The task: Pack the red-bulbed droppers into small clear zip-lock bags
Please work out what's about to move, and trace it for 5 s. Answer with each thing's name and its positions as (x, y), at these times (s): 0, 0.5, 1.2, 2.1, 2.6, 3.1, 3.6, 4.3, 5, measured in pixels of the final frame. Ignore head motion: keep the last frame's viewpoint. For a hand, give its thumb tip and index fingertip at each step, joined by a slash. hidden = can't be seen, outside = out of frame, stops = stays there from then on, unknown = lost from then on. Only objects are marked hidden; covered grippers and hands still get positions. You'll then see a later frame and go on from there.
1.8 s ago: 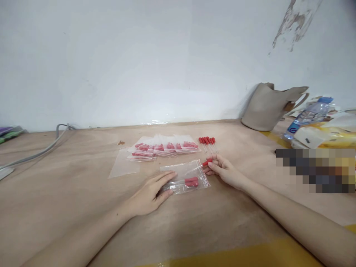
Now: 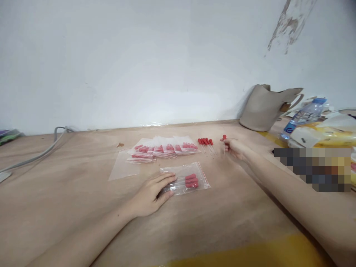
red-bulbed dropper: hidden (214, 158) (201, 170) (187, 179) (187, 179) (187, 179) (187, 179) hidden hidden
red-bulbed dropper: (212, 147) (212, 147) (212, 147) (212, 147) (214, 145) (219, 157) (210, 163) (195, 175) (183, 175)

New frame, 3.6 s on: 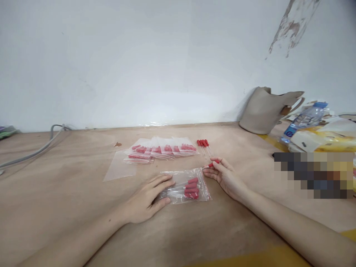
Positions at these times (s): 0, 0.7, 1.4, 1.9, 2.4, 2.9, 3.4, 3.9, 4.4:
clear zip-lock bag: (185, 185) (185, 185) (185, 185) (183, 184) (205, 177) (168, 145) (165, 145) stops
clear zip-lock bag: (120, 166) (120, 166) (120, 166) (120, 166) (120, 166) (120, 164) (124, 184) (178, 204) (179, 198)
red-bulbed dropper: (208, 166) (193, 178) (180, 178) hidden hidden hidden hidden hidden hidden
left hand: (168, 198)/(177, 182) (168, 198)/(177, 180) (168, 197)/(177, 180) (168, 198)/(176, 179) (169, 198)/(175, 183) (124, 161)/(119, 154) (136, 189)/(128, 192) (167, 208)/(181, 193) (169, 204)/(176, 198)
right hand: (213, 162)/(214, 160) (200, 178)/(205, 174) (197, 175)/(188, 176) (197, 169)/(196, 171) (219, 164)/(213, 164) (179, 134)/(178, 134) (200, 142)/(201, 143) (203, 144)/(209, 145) unknown

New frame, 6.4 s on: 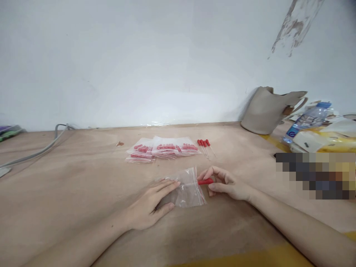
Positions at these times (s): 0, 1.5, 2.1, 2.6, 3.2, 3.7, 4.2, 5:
clear zip-lock bag: (184, 188) (187, 186) (189, 184) (189, 184) (189, 184) (187, 182) (188, 182) (190, 182)
red-bulbed dropper: (196, 183) (193, 191) (189, 193) stops
red-bulbed dropper: (210, 148) (210, 148) (210, 148) (213, 145) (213, 166) (202, 177) (190, 182) (189, 187)
left hand: (172, 204)/(182, 183) (171, 196)/(174, 194) (170, 198)/(179, 189) (165, 198)/(179, 188) (164, 196)/(178, 181) (165, 195)/(177, 178) (167, 197)/(178, 180) (168, 196)/(179, 184)
right hand: (210, 186)/(209, 181) (203, 184)/(210, 186) (211, 159)/(215, 161) (211, 146)/(212, 140) (212, 162)/(220, 155) (212, 178)/(212, 176) (204, 181)/(204, 180) (210, 149)/(212, 148)

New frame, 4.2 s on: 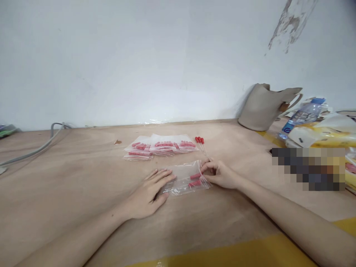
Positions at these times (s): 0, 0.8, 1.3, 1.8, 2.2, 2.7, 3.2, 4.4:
red-bulbed dropper: (204, 145) (204, 145) (205, 145) (209, 143) (220, 150) (203, 169) (197, 176) (186, 178)
left hand: (165, 193)/(176, 177) (167, 193)/(177, 180) (167, 193)/(178, 180) (166, 194)/(177, 181) (166, 192)/(177, 180) (167, 193)/(176, 174) (167, 193)/(176, 174) (166, 195)/(171, 197)
right hand: (202, 177)/(201, 176) (208, 146)/(210, 145) (200, 141)/(203, 142) (203, 144)/(205, 143) (221, 145)/(221, 143) (209, 163)/(209, 161) (205, 175)/(209, 172) (199, 135)/(201, 138)

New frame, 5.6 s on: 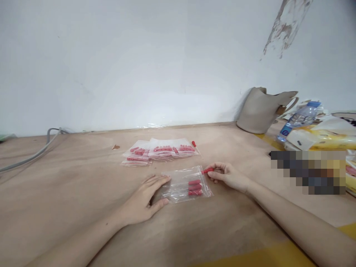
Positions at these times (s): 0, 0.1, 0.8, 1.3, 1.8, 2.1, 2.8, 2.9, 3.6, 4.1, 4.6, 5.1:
clear zip-lock bag: (187, 184) (187, 184) (187, 184) (187, 184) (187, 184) (187, 184) (187, 184) (187, 184) (187, 183) (185, 183) (186, 183) (179, 192)
red-bulbed dropper: (200, 174) (199, 176) (184, 180) (184, 180) (184, 180) (184, 180) (184, 180) (184, 180) (184, 180) hidden hidden hidden
red-bulbed dropper: (196, 148) (196, 148) (196, 148) (197, 145) (216, 160) (219, 159) (210, 164) (206, 167) (200, 174) (187, 176) hidden hidden
right hand: (207, 173)/(206, 171) (207, 178)/(203, 175) (203, 160)/(204, 161) (194, 145)/(196, 141) (215, 156)/(222, 149) (220, 156)/(227, 149) (213, 160)/(219, 159) (212, 161)/(216, 160) (207, 174)/(209, 171) (197, 172)/(196, 173) (205, 167)/(199, 165) (198, 192)/(186, 187)

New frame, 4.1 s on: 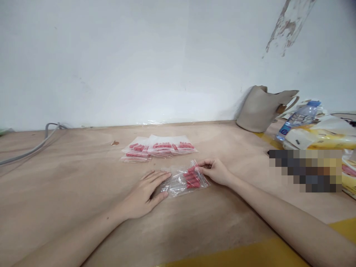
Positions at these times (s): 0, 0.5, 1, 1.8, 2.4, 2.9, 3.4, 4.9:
clear zip-lock bag: (184, 179) (185, 179) (178, 189) (173, 173) (175, 167) (176, 170) (179, 169) (208, 164)
left hand: (167, 192)/(173, 175) (165, 192)/(173, 177) (165, 189)/(170, 174) (171, 193)/(171, 191) (168, 180)/(169, 179) (177, 187)/(178, 181) (182, 180)/(182, 181) (164, 180)/(167, 176)
right hand: (196, 169)/(194, 170) (204, 165)/(198, 163) (197, 189)/(184, 184) (192, 182)/(193, 184) (189, 174)/(191, 177) (189, 179)/(190, 181) (187, 178)/(188, 181) (220, 174)/(211, 176)

